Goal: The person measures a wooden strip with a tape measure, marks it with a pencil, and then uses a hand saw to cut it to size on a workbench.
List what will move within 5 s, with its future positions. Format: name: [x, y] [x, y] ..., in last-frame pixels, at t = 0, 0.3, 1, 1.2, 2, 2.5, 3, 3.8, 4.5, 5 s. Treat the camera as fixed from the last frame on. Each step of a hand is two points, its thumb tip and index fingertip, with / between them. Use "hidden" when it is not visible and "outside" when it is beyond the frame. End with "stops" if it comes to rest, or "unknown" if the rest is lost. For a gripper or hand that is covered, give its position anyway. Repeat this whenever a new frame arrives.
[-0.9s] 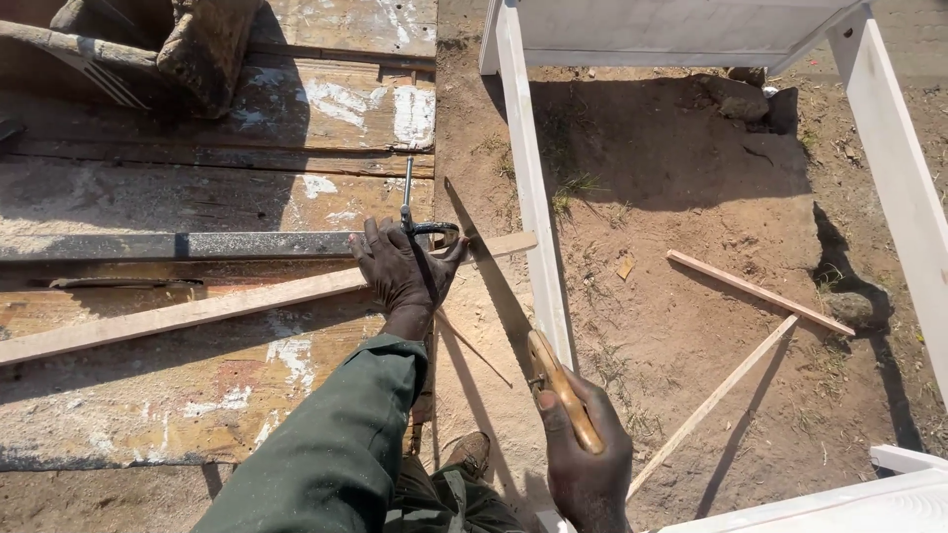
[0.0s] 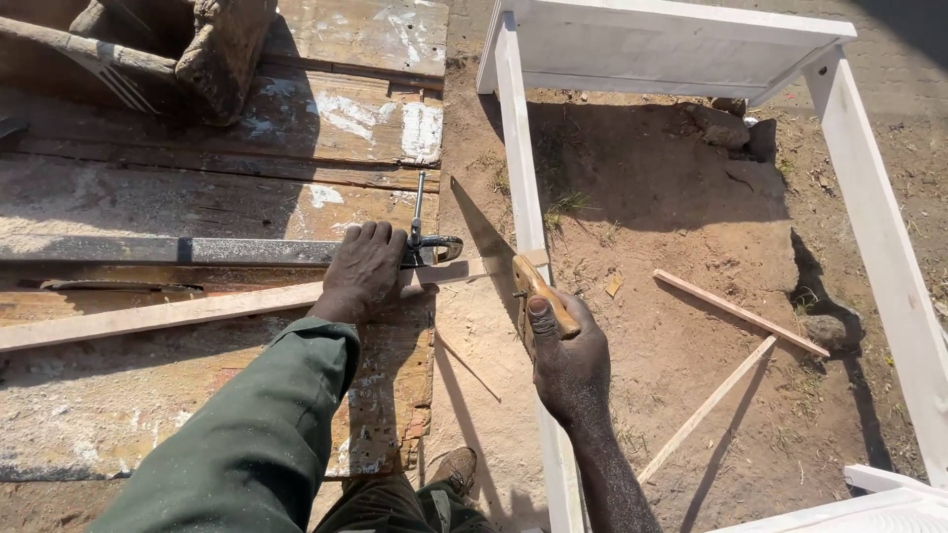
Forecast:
hand saw with wooden handle: [507, 264] [549, 392] [551, 398] [497, 221] [488, 204] [491, 225] [540, 364] [501, 261] [485, 213] [541, 369]
long wide wooden strip: [271, 299] [275, 293] [279, 290] [272, 292] [279, 291] [261, 289] [279, 285] [262, 286] [257, 285] [270, 284]
left hand: [404, 270]/[394, 246] [394, 252]/[400, 240] [420, 277]/[399, 240] [400, 262]/[398, 242] [410, 272]/[401, 236] [400, 269]/[389, 242] [404, 281]/[395, 245] [387, 239]/[392, 231] [387, 264]/[386, 240] [405, 279]/[395, 242]
right hand: [532, 301]/[546, 294] [615, 460]/[586, 453] [586, 507]/[585, 447] [519, 275]/[528, 275] [500, 208]/[512, 218] [509, 287]/[522, 283] [541, 368]/[557, 351] [533, 316]/[513, 317] [505, 265]/[514, 267] [532, 368]/[544, 356]

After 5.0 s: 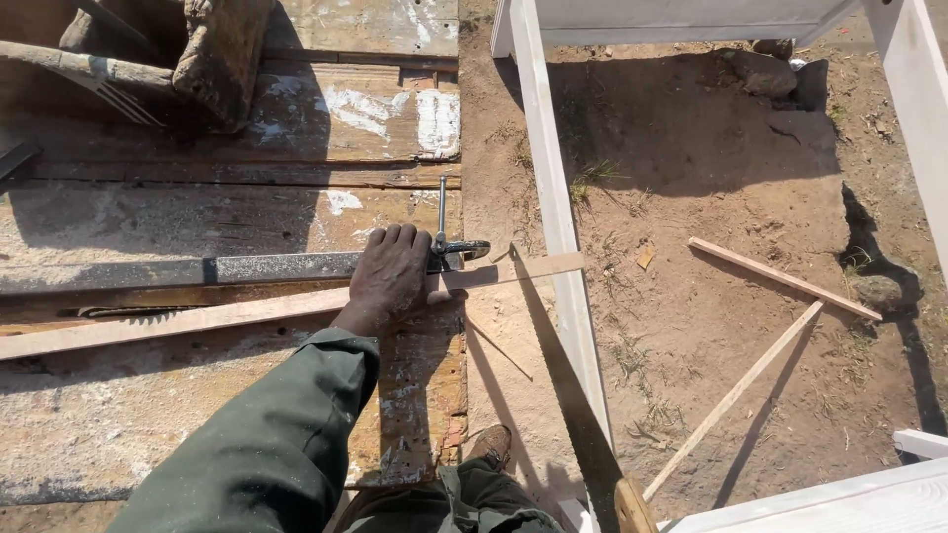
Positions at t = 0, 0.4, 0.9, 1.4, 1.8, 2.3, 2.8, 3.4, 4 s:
hand saw with wooden handle: [581, 415] [498, 228] [528, 262] [574, 423] [508, 237] [538, 321] [572, 280] [348, 96] [348, 96]
long wide wooden strip: [289, 305] [286, 301] [289, 304] [296, 304] [300, 303] [295, 308] [225, 319] [324, 314] [408, 298]
thin pale wooden strip: [735, 398] [735, 398] [735, 398] [735, 398] [735, 398] [735, 398] [735, 398] [735, 398] [775, 362]
left hand: [425, 288]/[412, 250] [421, 276]/[413, 249] [418, 260]/[416, 249] [412, 270]/[407, 252] [418, 278]/[410, 251] [407, 255]/[408, 245] [402, 253]/[408, 248] [399, 266]/[410, 251] [388, 263]/[403, 252]
right hand: [569, 405]/[579, 382] [520, 220]/[527, 244] [558, 328]/[565, 309] [541, 330]/[554, 311] [522, 226]/[529, 243] [593, 385]/[583, 374] [595, 327]/[594, 307] [475, 154]/[463, 141] [685, 414]/[679, 419]

